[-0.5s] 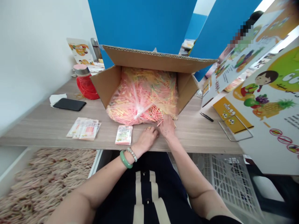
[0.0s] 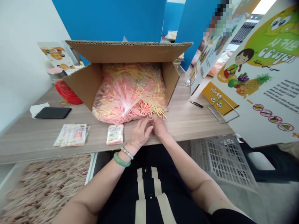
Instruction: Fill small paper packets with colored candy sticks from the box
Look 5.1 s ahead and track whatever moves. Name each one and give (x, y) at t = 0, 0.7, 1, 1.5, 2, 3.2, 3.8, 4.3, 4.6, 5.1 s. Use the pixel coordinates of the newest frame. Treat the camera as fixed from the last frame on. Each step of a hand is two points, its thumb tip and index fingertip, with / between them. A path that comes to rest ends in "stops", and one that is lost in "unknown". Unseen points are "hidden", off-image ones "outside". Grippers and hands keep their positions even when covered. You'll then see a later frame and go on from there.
bunch of pink candy sticks: (151, 119) (151, 121) (168, 115) (171, 121) (173, 124) (162, 128) (155, 127) (150, 130) (147, 132) (147, 132)
small printed paper packet: (115, 134) (115, 134) (115, 134) (115, 134) (115, 134) (115, 134) (115, 134) (115, 134) (115, 134) (124, 134)
left hand: (150, 125)/(149, 118) (141, 132)/(143, 132) (143, 135)/(143, 137) (153, 132)/(154, 130) (150, 130)/(149, 130) (143, 141)/(143, 142) (148, 132)/(147, 135) (148, 134)/(152, 127) (114, 131)/(108, 131) (115, 131)/(113, 132)
right hand: (151, 120)/(149, 119) (151, 119)/(150, 120) (162, 114)/(162, 117) (168, 120)/(168, 121) (168, 123)/(168, 125) (159, 128)/(158, 130) (148, 127)/(151, 126) (144, 134)/(143, 132) stops

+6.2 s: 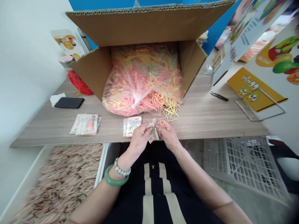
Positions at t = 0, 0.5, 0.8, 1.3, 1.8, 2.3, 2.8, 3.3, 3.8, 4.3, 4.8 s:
small printed paper packet: (153, 132) (155, 137) (155, 138) (155, 139) (160, 124) (165, 115) (167, 110) (147, 126) (99, 124) stops
small printed paper packet: (134, 125) (134, 125) (134, 125) (134, 125) (134, 125) (134, 125) (134, 125) (134, 125) (136, 126) (140, 124) (163, 134)
left hand: (152, 129)/(150, 133) (159, 133)/(154, 136) (159, 132)/(155, 135) (159, 134)/(156, 136) (162, 123)/(166, 123) (169, 108)/(167, 111) (170, 108)/(168, 105) (145, 116)/(148, 118) (99, 118)/(96, 114) (132, 124)/(132, 122) (161, 133)/(156, 138)
right hand: (157, 124)/(158, 128) (163, 107)/(161, 113) (164, 113)/(161, 119) (157, 116)/(158, 122) (163, 113)/(159, 116) (174, 104)/(172, 101) (172, 107)/(172, 111) (151, 121)/(153, 124) (139, 126)/(142, 127) (147, 121)/(145, 125) (176, 123)/(177, 120)

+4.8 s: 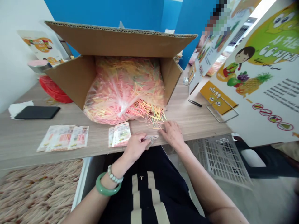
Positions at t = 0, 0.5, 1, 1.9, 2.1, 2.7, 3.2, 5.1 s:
small printed paper packet: (151, 140) (159, 138) (156, 135) (155, 134) (154, 134) (154, 128) (146, 134) (147, 138)
bunch of yellow candy sticks: hidden hidden hidden (168, 108) (168, 110) (167, 114) (158, 126) (169, 127)
left hand: (149, 139)/(144, 145) (158, 134)/(158, 136) (154, 131)/(158, 131) (152, 128)/(153, 130) (152, 128)/(153, 130) (155, 124)/(155, 124) (152, 133)/(150, 132) (153, 135)/(149, 136)
right hand: (162, 129)/(163, 126) (159, 117)/(161, 112) (159, 122)/(157, 117) (163, 110)/(162, 110) (163, 112)/(163, 111) (162, 116)/(162, 117) (155, 128)/(154, 129) (170, 118)/(169, 120)

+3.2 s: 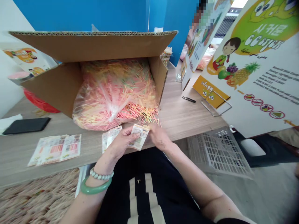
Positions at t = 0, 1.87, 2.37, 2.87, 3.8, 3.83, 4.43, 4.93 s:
small printed paper packet: (139, 137) (138, 141) hidden hidden (134, 149) stops
bunch of yellow candy sticks: (150, 128) (161, 127) (139, 128) (140, 132) (141, 134) (140, 134) (142, 130) (138, 129)
right hand: (148, 130)/(147, 131) (161, 118)/(160, 120) (141, 117)/(141, 120) (142, 123)/(143, 128) (143, 124)/(144, 129) (143, 124)/(144, 129) (147, 121)/(147, 126) (140, 120)/(141, 124)

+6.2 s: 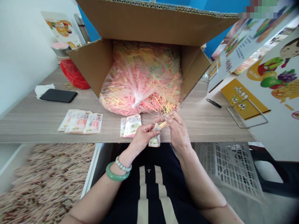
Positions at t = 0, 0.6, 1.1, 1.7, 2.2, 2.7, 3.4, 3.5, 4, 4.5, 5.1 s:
small printed paper packet: (155, 138) (155, 134) (143, 127) (97, 119) (93, 120) stops
small printed paper packet: (133, 125) (133, 125) (133, 125) (133, 125) (134, 126) (148, 125) (164, 130) stops
left hand: (163, 132)/(158, 133) (160, 124)/(157, 132) (146, 124)/(146, 124) (96, 115)/(99, 117) (118, 124)/(121, 124) (149, 127)/(146, 128) (159, 126)/(165, 124) (162, 127)/(168, 126) (164, 126)/(166, 129) (161, 128)/(163, 131) (159, 129)/(162, 132)
right hand: (166, 115)/(165, 121) (157, 122)/(152, 123) (147, 129)/(152, 134) (136, 129)/(141, 123) (146, 124)/(145, 126) (173, 126)/(174, 125) (172, 120)/(169, 112) (170, 118)/(168, 109) (167, 115)/(165, 109) (165, 114)/(166, 106) (168, 111)/(169, 109)

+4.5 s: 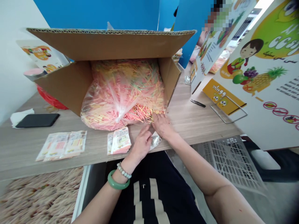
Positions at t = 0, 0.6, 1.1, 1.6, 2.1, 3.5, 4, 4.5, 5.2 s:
small printed paper packet: (156, 140) (156, 140) (156, 140) (150, 138) (147, 133) (144, 136) stops
bunch of yellow-green candy sticks: hidden hidden hidden (170, 119) (175, 115) hidden (177, 121) (183, 120) (161, 136)
left hand: (150, 137)/(153, 140) (149, 139)/(152, 141) (149, 139)/(152, 140) (143, 135)/(145, 134) (143, 135)/(144, 133) (179, 125)/(180, 117) (140, 142)/(141, 140) (141, 135)/(142, 135) (152, 145)/(152, 147)
right hand: (153, 122)/(153, 114) (156, 119)/(157, 116) (163, 117)/(161, 113) (168, 121)/(167, 123) (176, 118)/(175, 121) unknown

